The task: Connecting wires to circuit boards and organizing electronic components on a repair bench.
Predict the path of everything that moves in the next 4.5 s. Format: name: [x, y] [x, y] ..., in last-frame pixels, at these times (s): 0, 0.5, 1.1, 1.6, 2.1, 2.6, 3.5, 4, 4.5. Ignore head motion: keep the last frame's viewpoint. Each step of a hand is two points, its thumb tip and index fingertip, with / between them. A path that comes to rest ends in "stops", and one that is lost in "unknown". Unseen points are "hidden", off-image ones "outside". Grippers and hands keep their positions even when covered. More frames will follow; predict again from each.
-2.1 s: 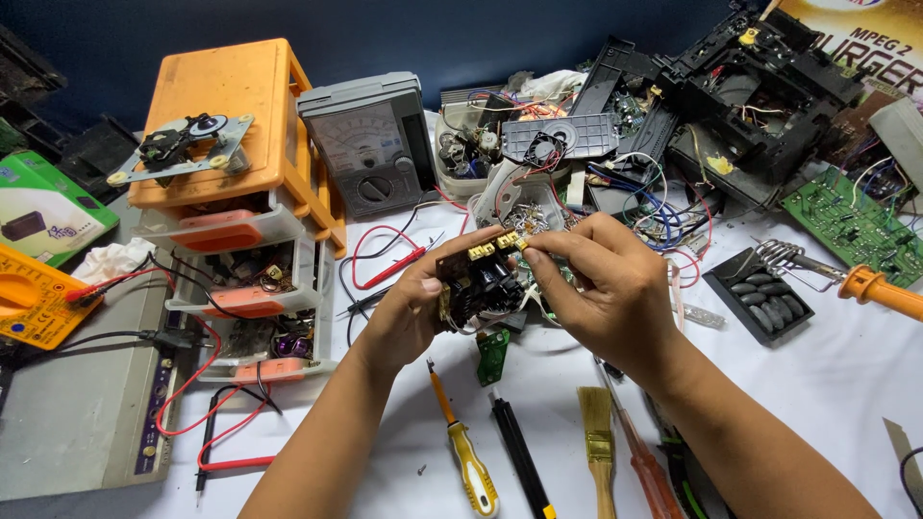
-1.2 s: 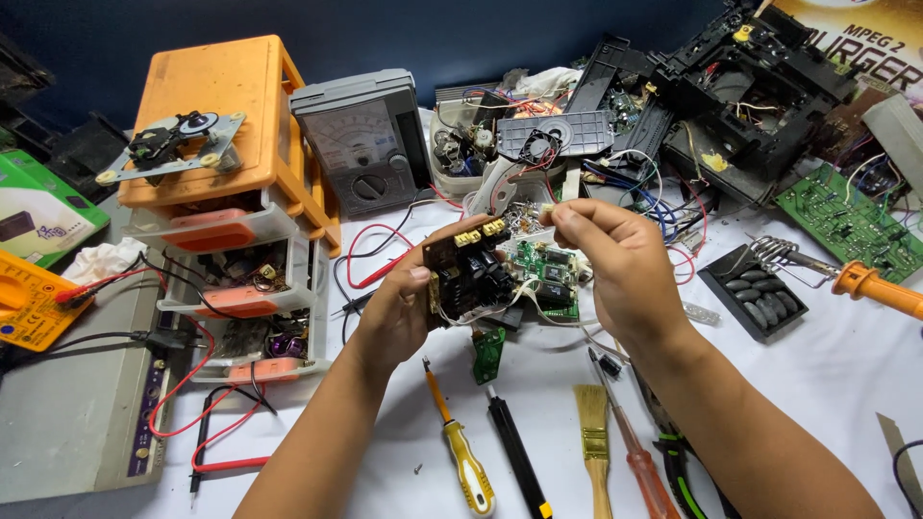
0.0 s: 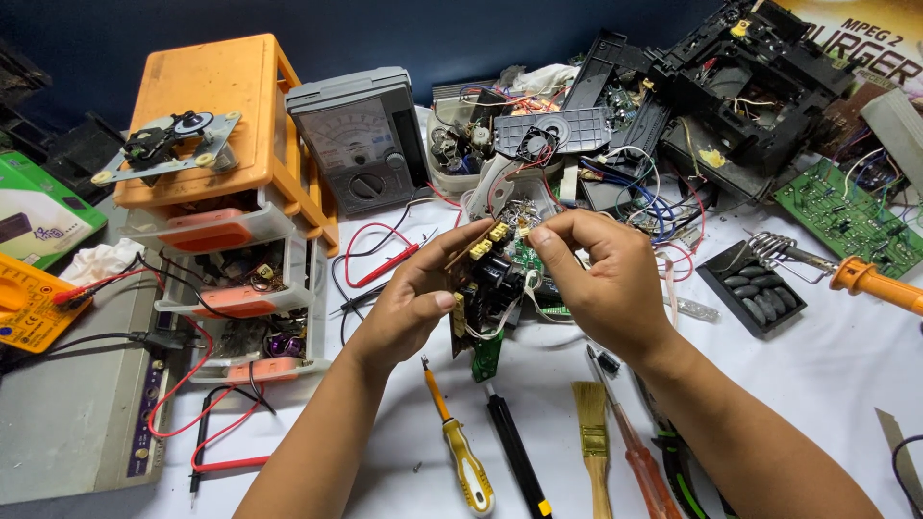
brown circuit board: [480, 285] [501, 288] [503, 281] [505, 285] [509, 287] [506, 286] [505, 288] [480, 259] [457, 263]
left hand: [454, 302]/[485, 217] [491, 338]/[498, 236] [496, 333]/[492, 231] [503, 338]/[497, 235] [506, 340]/[500, 236] [504, 341]/[495, 238] [503, 341]/[495, 242] [475, 298]/[460, 208] [436, 260]/[438, 196]
right hand: [538, 225]/[528, 244] [535, 233]/[525, 252] [523, 239]/[514, 234] [528, 242]/[528, 243] [528, 245]/[533, 248] [521, 246]/[518, 249] [518, 251]/[508, 247] [596, 218]/[597, 182] [610, 290]/[599, 270]

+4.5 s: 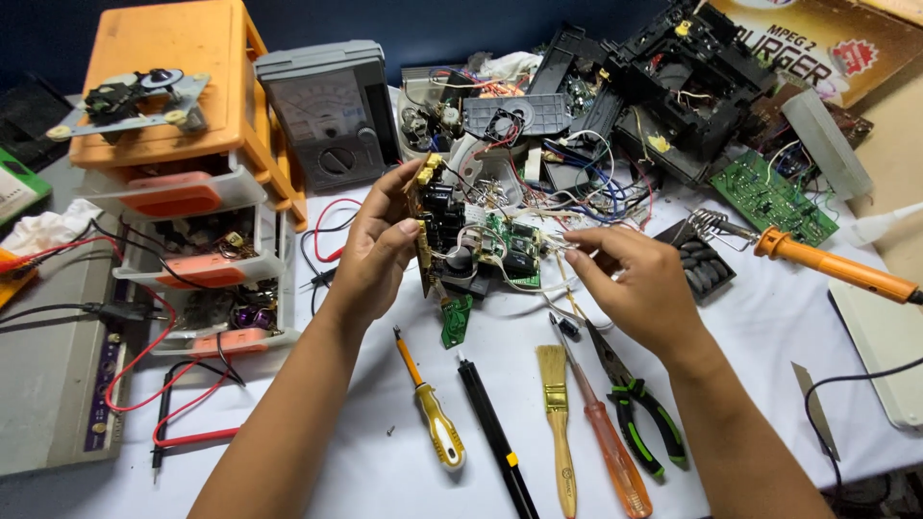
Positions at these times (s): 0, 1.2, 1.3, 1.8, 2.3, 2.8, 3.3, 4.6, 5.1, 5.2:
brown circuit board: [434, 225] [420, 218] [420, 218] [424, 214] [428, 203] [416, 204] [419, 203] [417, 205] [422, 206] [424, 206]
white ribbon cable with connector: [467, 238] [467, 238] [467, 238] [467, 238] [467, 238] [467, 238] [467, 238] [421, 207] stops
left hand: [415, 220]/[416, 162] [397, 202]/[422, 162] [397, 198]/[422, 163] [401, 197]/[427, 156] [401, 176]/[428, 147] [382, 177]/[426, 163] [387, 174]/[439, 171] [384, 170]/[437, 175] [391, 174]/[439, 178] [389, 178]/[434, 182]
right hand: [573, 250]/[564, 232] [586, 290]/[570, 276] [581, 286]/[572, 282] [583, 261]/[577, 234] [575, 239]/[576, 183] [498, 203]/[484, 170] [500, 205]/[494, 163] [470, 230]/[474, 215] [469, 222]/[464, 198] [470, 220]/[464, 195]

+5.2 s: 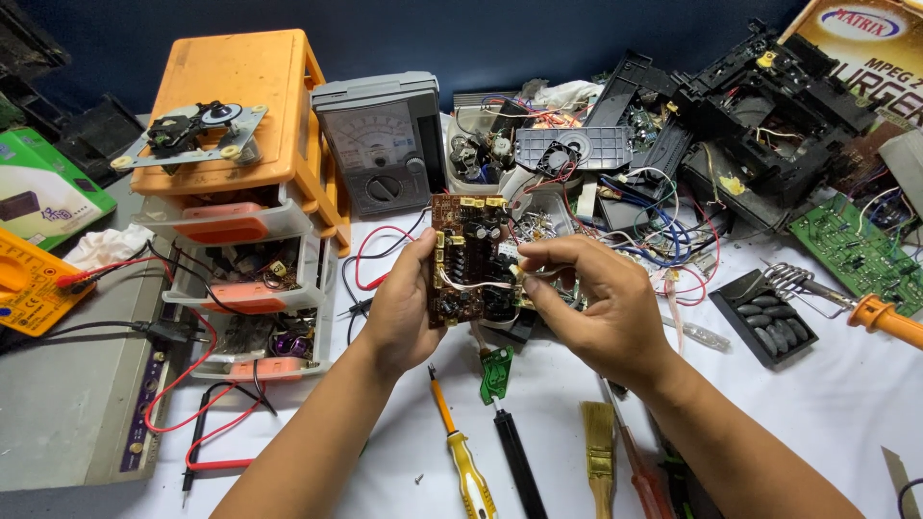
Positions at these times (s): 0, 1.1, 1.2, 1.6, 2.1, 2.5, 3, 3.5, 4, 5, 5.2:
flat metal blade: [701, 334] hidden hidden hidden hidden hidden hidden hidden [687, 328] [618, 246] [535, 196]
white ribbon cable with connector: [482, 284] [480, 288] [478, 289] [481, 283] [489, 286] [494, 285] [515, 291] [510, 303] [508, 298] [511, 302] [513, 305]
left hand: [436, 222]/[482, 226] [434, 227]/[476, 222] [433, 230]/[475, 225] [435, 227]/[476, 226] [427, 241]/[425, 227] [448, 254]/[417, 223] [520, 309]/[524, 245] [493, 274]/[502, 258] [487, 270]/[498, 253] [488, 274]/[502, 262] [488, 274]/[497, 264]
right hand: [520, 277]/[517, 252] [536, 286]/[523, 264] [542, 282]/[526, 261] [539, 297]/[525, 270] [547, 282]/[542, 256] [534, 290]/[532, 265] [534, 280]/[541, 273] [624, 242]/[615, 243] [722, 349]/[710, 324] [625, 264]/[623, 263] [552, 218]/[539, 212]

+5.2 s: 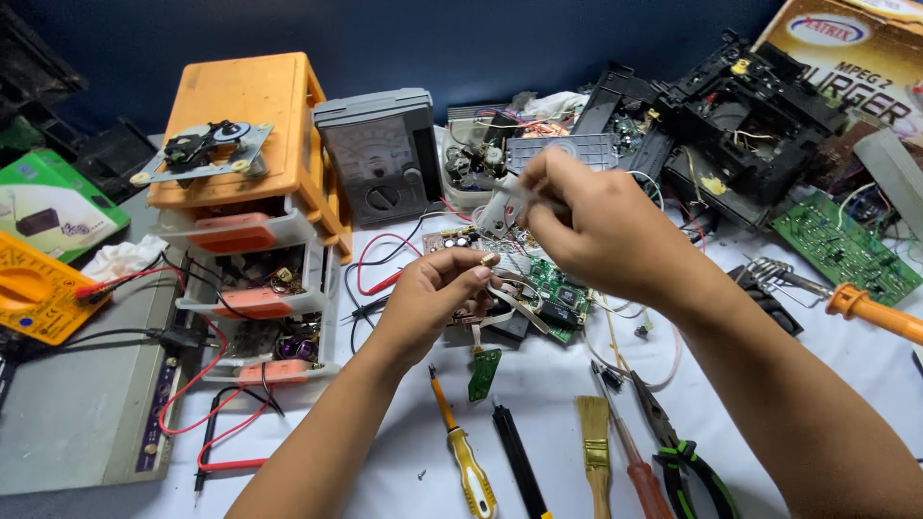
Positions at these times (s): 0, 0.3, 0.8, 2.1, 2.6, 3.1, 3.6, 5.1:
flat metal blade: [525, 195] [512, 172] [523, 245] [547, 219] [535, 238] [552, 233] [542, 237] [506, 283]
white ribbon cable with connector: [509, 300] [506, 295] [498, 296] [510, 275] [524, 299] [525, 309] [535, 311] [497, 306]
left hand: [485, 270]/[493, 261] [484, 267]/[490, 262] [487, 269]/[495, 275] [487, 271]/[495, 256] [526, 308]/[530, 281] [520, 311]/[518, 288] [533, 322]/[537, 293] [507, 295]/[500, 266]
right hand: [540, 213]/[528, 208] [530, 196]/[509, 200] [541, 254]/[533, 248] [564, 235]/[534, 218] [540, 256]/[525, 242] [554, 250]/[538, 235] [547, 253]/[535, 235] [519, 285]/[506, 249]

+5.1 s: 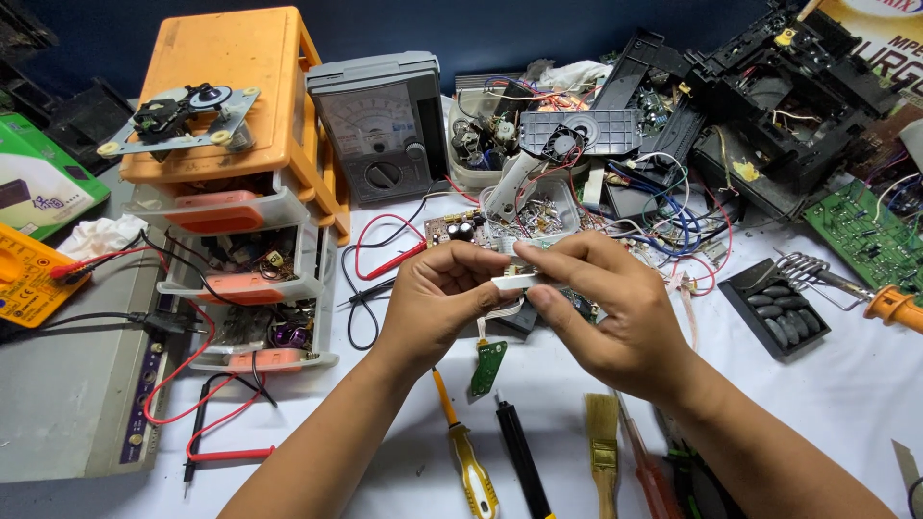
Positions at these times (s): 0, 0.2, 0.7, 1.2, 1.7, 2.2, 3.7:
flat metal blade: [519, 283] [516, 286] [514, 287] [516, 290] [517, 293] [519, 291] [549, 277]
white ribbon cable with connector: [506, 303] [505, 306] [512, 283] [515, 282] [518, 281] [518, 281] [524, 293]
left hand: [517, 292]/[511, 258] [517, 299]/[510, 263] [521, 308]/[515, 270] [519, 309]/[515, 275] [513, 311]/[511, 279] [515, 309]/[512, 276] [519, 307]/[508, 283]
right hand: [533, 286]/[521, 245] [532, 288]/[519, 252] [532, 288]/[520, 261] [534, 289]/[518, 268] [532, 293]/[519, 266] [534, 291]/[521, 264] [551, 288]/[558, 250]

